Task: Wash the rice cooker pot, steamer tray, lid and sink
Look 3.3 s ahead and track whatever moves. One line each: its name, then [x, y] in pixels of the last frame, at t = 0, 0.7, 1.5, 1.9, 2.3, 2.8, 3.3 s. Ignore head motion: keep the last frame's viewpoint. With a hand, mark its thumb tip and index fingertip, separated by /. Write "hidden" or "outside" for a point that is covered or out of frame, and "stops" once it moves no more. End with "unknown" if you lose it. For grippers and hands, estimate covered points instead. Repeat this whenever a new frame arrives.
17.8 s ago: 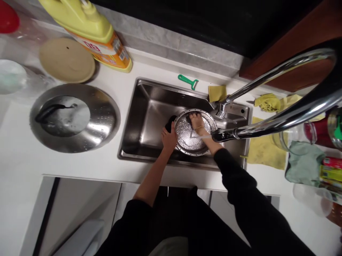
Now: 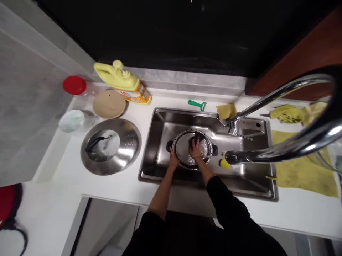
dark scouring pad: [194, 141] [202, 143] [215, 152] [183, 147] [179, 131] [199, 131] [186, 138]
right hand: [190, 149]/[192, 141] [198, 143]/[197, 140] [214, 158]/[212, 149] [183, 154]/[180, 147] [177, 139]/[174, 134] [199, 135]/[200, 129] [184, 145]/[184, 137]

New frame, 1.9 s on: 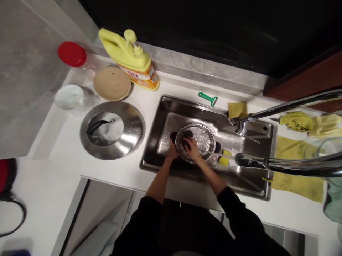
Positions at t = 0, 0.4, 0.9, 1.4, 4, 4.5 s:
dark scouring pad: [187, 139] [184, 122] [205, 125] [191, 130] hidden [213, 151]
right hand: [186, 145]/[183, 138] [181, 130]/[178, 125] [203, 128]/[205, 123] [188, 136]/[188, 129] unknown

